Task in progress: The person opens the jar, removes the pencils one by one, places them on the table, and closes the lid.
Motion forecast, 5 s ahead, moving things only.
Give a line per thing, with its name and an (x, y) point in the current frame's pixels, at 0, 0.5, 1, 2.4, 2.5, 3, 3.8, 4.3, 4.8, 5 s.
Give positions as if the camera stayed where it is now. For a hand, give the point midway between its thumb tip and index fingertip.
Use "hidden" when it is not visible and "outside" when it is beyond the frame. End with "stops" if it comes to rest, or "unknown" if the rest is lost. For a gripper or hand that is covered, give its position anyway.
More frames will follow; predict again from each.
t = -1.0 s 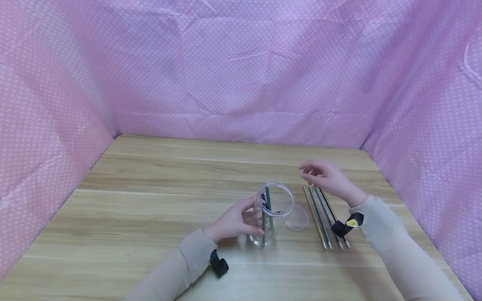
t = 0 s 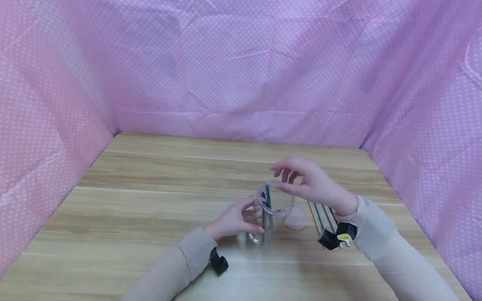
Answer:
teal striped pencil: (269, 205) (269, 205) (269, 206) (271, 207) (271, 208) (272, 207) (281, 188) (283, 184) stops
right hand: (274, 180) (269, 193) (269, 194) (270, 203) (270, 204) (271, 201) (288, 158) (295, 148) (291, 148) (289, 152)

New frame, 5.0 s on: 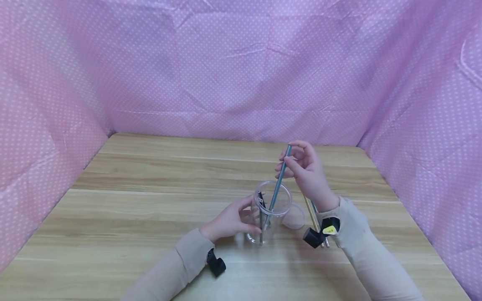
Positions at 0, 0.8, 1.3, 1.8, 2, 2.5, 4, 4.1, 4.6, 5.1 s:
teal striped pencil: (279, 183) (295, 163) (309, 166) (333, 190) (340, 197) (355, 201) (338, 212) stops
right hand: (286, 151) (311, 124) (326, 132) (335, 155) (336, 163) (342, 172) (322, 188) stops

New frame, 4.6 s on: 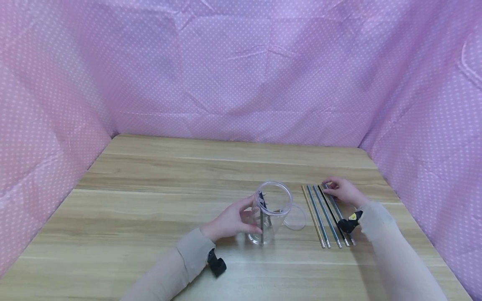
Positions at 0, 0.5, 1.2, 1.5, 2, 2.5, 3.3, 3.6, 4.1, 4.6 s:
right hand: (323, 189) (323, 190) (326, 187) (323, 181) (305, 179) (285, 179) (267, 195) (264, 200) (265, 200) (270, 203)

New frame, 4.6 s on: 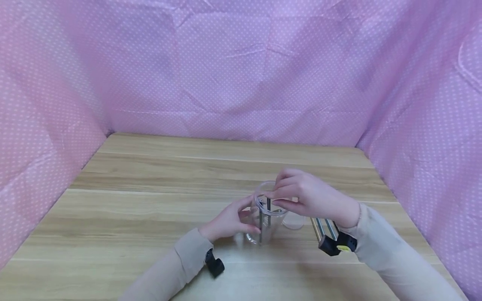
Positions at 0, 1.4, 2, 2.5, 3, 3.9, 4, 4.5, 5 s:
dark blue striped pencil: (269, 207) (269, 205) (282, 187) (282, 186) (284, 181) (363, 141) (367, 148) (366, 187) (355, 206)
right hand: (269, 202) (266, 191) (290, 153) (292, 151) (294, 142) (375, 91) (372, 101) (350, 152) (340, 175)

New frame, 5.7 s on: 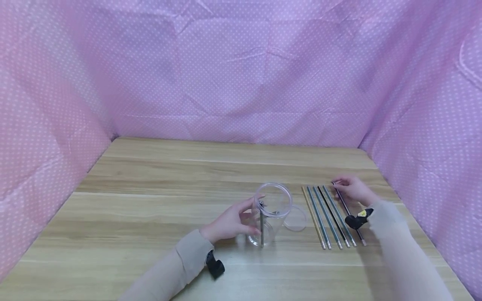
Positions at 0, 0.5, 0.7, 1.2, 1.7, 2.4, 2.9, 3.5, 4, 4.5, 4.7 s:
dark blue striped pencil: (349, 213) (347, 213) (347, 213) (347, 214) (347, 215) (344, 215) (334, 196) stops
right hand: (334, 187) (331, 187) (331, 187) (329, 188) (328, 189) (328, 189) (331, 186) (319, 177) (304, 177) (292, 179) (288, 182)

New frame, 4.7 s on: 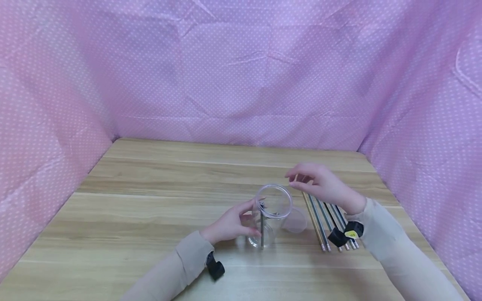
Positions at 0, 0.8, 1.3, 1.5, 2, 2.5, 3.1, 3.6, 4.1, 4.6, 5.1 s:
black pencil: (262, 227) (262, 227) (262, 227) (262, 227) (264, 226) (265, 225) (265, 225) (266, 218) (269, 197) (268, 185) (272, 182)
left hand: (262, 217) (262, 216) (263, 217) (263, 217) (264, 217) (263, 217) (263, 217) (261, 216) (258, 213) (253, 209) (253, 210)
right hand: (288, 182) (273, 200) (264, 213) (264, 216) (266, 214) (265, 207) (263, 206) (265, 200) (269, 168) (271, 147) (276, 143)

